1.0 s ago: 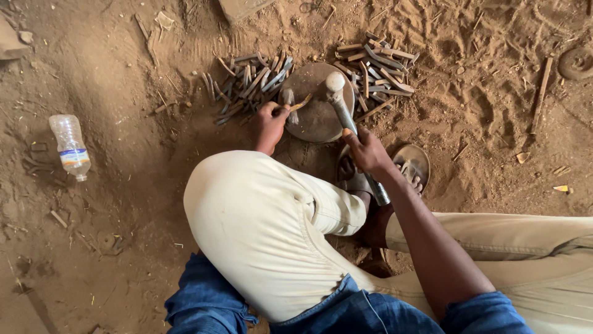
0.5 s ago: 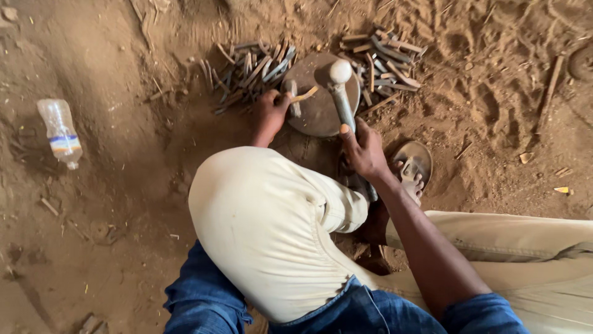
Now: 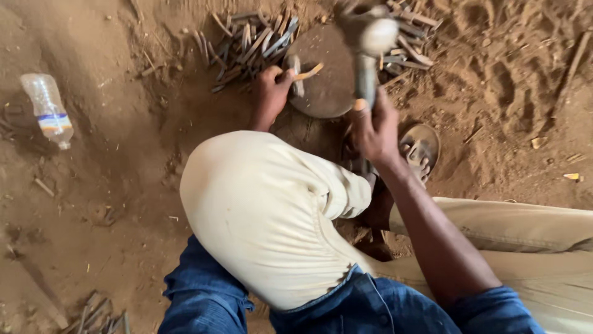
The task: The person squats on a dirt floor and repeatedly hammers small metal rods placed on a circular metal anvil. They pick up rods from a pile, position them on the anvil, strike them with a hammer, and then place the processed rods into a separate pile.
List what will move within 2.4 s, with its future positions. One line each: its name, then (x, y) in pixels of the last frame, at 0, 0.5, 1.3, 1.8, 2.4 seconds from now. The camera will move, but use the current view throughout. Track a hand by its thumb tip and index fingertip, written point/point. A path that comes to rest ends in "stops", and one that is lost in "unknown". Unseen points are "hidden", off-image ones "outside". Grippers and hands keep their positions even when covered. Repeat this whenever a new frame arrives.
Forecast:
metal-handled hammer: (367, 85) (369, 83) (359, 101) (366, 94) (363, 92)
right hand: (361, 103)/(359, 99) (364, 100)/(362, 105) (354, 110)/(352, 100) (361, 102)/(369, 113) (358, 103)/(365, 112)

